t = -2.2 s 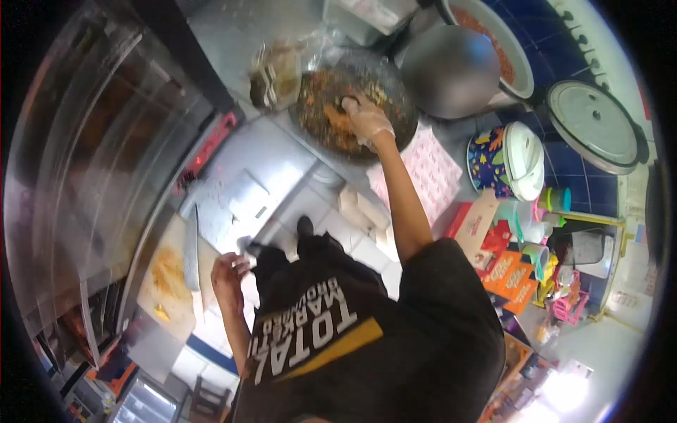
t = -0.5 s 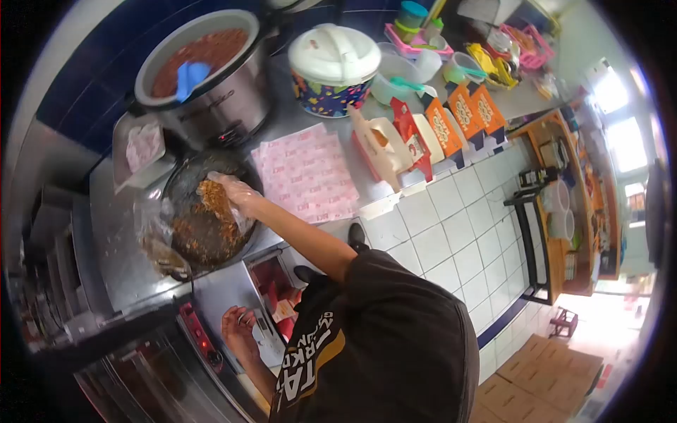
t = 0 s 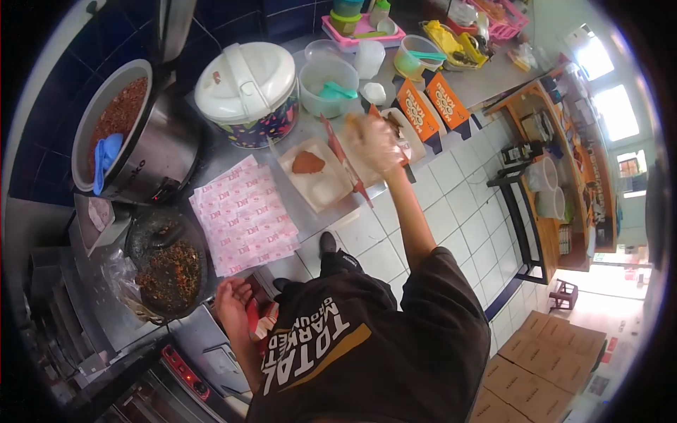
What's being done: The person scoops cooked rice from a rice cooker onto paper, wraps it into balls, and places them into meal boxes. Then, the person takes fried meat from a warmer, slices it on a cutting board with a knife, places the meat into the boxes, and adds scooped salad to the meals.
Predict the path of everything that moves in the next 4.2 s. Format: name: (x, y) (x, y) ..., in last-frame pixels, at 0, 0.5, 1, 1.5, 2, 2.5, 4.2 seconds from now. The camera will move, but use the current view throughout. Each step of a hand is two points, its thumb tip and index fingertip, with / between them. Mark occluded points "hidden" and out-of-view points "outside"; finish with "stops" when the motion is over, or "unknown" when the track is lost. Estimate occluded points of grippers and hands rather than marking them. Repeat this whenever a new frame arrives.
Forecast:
white-handled kitchen knife: (244, 415) (244, 415) (244, 415) (244, 415) (262, 422) (265, 412) (265, 412)
rice cooker lid: (154, 7) (154, 7) (154, 7) (154, 7) (154, 7) (154, 7) outside
left hand: (226, 285)/(231, 279) (254, 248)/(252, 238) (168, 252)/(173, 257) (238, 386)/(234, 387) outside outside outside
right hand: (355, 132)/(360, 119) (282, 230)/(274, 234) (222, 255)/(222, 249) (195, 330)/(196, 331) (256, 407)/(259, 406) outside outside

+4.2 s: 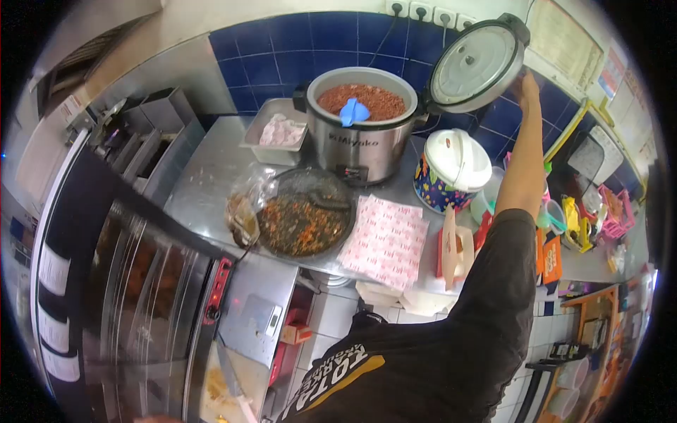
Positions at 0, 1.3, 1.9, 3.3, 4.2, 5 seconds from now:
rice cooker lid: (475, 66) (362, 95) stops
blue rice scoop: (352, 111) (303, 54) (366, 76) stops
white order slip: hidden hidden hidden (423, 307) (484, 267) (475, 254)
white order slip: hidden hidden hidden (408, 321) (500, 262) (481, 241)
left hand: (130, 422)/outside (322, 69)/(317, 75) (302, 110)/(295, 102) (410, 323)/(411, 321) (481, 268)/(479, 273) (472, 256)/(470, 256)
right hand: (524, 67)/(520, 73) (324, 68)/(327, 64) (382, 58)/(380, 44) (430, 325)/(431, 320) (516, 265)/(516, 268) (498, 243)/(498, 241)

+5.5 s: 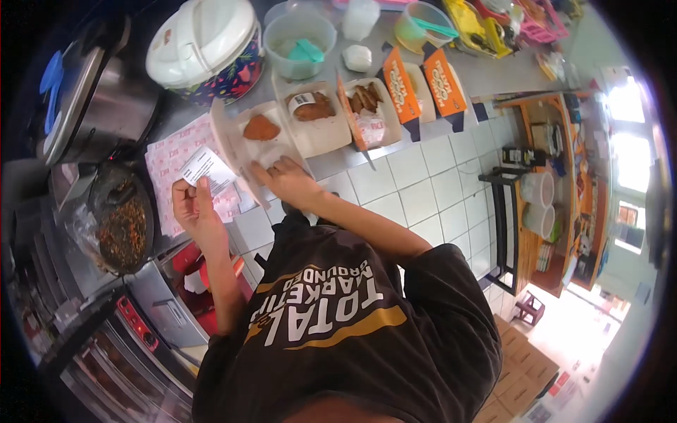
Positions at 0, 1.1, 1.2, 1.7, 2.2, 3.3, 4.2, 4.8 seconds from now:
teal plastic scoop: (306, 51) (306, 51) (306, 51) (316, 40) (312, 14) (300, 35) outside outside
white rice wrapper: (358, 57) (358, 57) (358, 57) (358, 57) (359, 55) (401, 22) outside outside
left hand: (203, 178)/(199, 182) (468, 113)/(464, 110) (467, 115)/(463, 112) (320, 32)/(300, 34) (307, 23)/(297, 18) (296, 48)/(301, 53) outside outside
right hand: (275, 181)/(267, 172) (476, 93)/(474, 95) (472, 91)/(472, 92) (460, 67)/(461, 65) (371, 34)/(366, 29) (405, 18)/(401, 11) outside outside

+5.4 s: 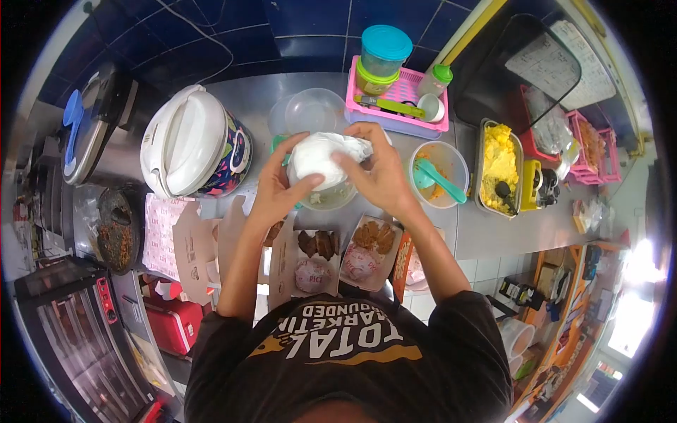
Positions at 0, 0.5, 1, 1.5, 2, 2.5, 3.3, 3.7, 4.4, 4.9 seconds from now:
clear plastic mixing tub: (326, 182) (326, 182) (326, 182) (292, 152) (286, 148) (326, 168) stops
white rice wrapper: (323, 159) (310, 161) (334, 152) (374, 177) (325, 200) (350, 199) stops
lump of white rice: hidden hidden (320, 169) (292, 158) (283, 157) (315, 174) stops
green-capped squeeze bottle: (435, 81) (435, 81) (435, 81) (435, 81) (435, 81) (436, 81) (292, 143) (299, 150) (431, 87) (416, 73)
left hand: (321, 177)/(311, 135) (316, 171)/(308, 135) (303, 149)/(306, 135) (257, 163)/(259, 167) (249, 163)/(252, 172) (296, 170)/(294, 174) (317, 150)/(301, 133) (323, 164)/(300, 139) (261, 161)/(259, 165) (275, 165)/(263, 171)
right hand: (342, 147)/(354, 135) (337, 167)/(336, 156) (359, 121)/(368, 112) (411, 154)/(425, 146) (341, 160)/(345, 163) (431, 85)/(450, 75) (350, 151)/(369, 123) (375, 154)/(380, 142) (419, 87)/(438, 68) (418, 73)/(435, 65)

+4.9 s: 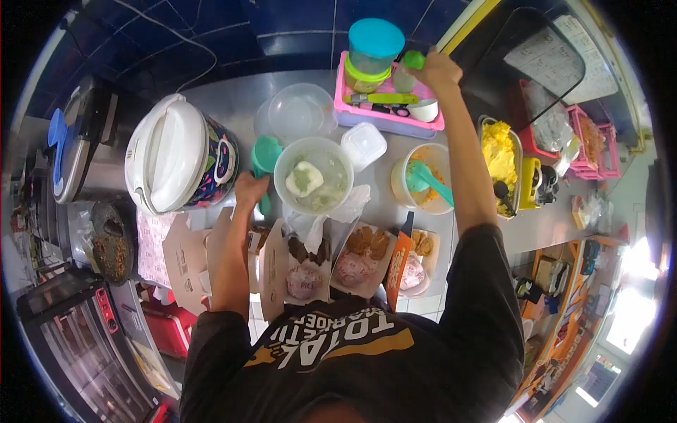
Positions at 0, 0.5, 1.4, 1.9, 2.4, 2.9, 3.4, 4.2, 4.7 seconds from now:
teal plastic scoop: (264, 162) (322, 177) (331, 193) (328, 209) (328, 205) (322, 192) (322, 189) (320, 185) (321, 170)
clear plastic mixing tub: (313, 176) (314, 175) (311, 185) (311, 187) (310, 186) (309, 187) (307, 190) (309, 187) (309, 166)
lump of white rice: (305, 179) (305, 179) (317, 195) (319, 182) (313, 181) (313, 193) (310, 202) (312, 201) (314, 179)
left hand: (262, 171)/(251, 177) (285, 180)/(290, 164) (295, 198)/(300, 176) (294, 200)/(309, 186) (294, 187)/(306, 169) (288, 190)/(289, 173) (291, 189)/(301, 172) (294, 184)/(303, 173) (293, 171)/(303, 153)
right hand: (411, 70)/(429, 60) (355, 184)/(358, 172) (348, 180)/(348, 165) (346, 175)/(346, 161) (345, 175)/(345, 167) (345, 176)/(345, 169) (342, 178)/(341, 171) (340, 174)/(339, 168) (343, 150)/(343, 147)

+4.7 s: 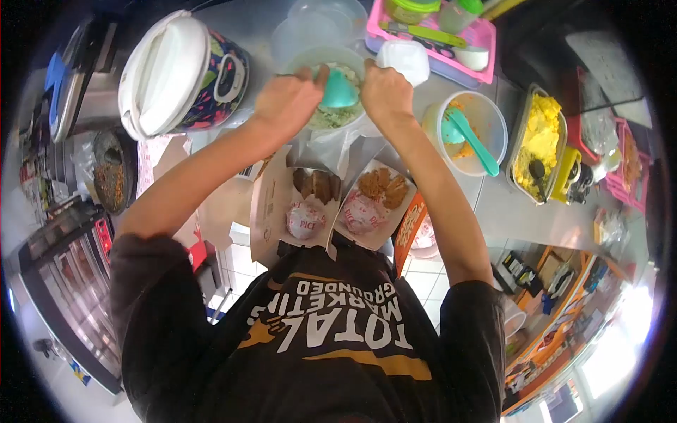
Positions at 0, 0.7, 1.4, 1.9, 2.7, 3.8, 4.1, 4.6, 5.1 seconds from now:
teal plastic scoop: (337, 90) (333, 79) (336, 100) (334, 86) (342, 71) (329, 87) (334, 87) (321, 100) (314, 94)
lump of white rice: (333, 106) (334, 106) (328, 79) (333, 98) (341, 99) (334, 88) (334, 91) (332, 95) (327, 95)
left hand: (307, 92)/(321, 72) (314, 78)/(339, 60) (303, 108)/(309, 95) (302, 92)/(303, 86) (313, 85)/(318, 59) (308, 113)/(302, 119) (306, 105)/(304, 102) (294, 104)/(288, 103) (293, 115)/(286, 123)
right hand: (371, 76)/(372, 72) (371, 77)/(370, 68) (365, 74)/(366, 66) (369, 75)/(368, 66) (369, 74)/(368, 64) (360, 75)/(362, 66) (361, 73)/(363, 64) (361, 69)/(362, 60) (357, 76)/(356, 66)

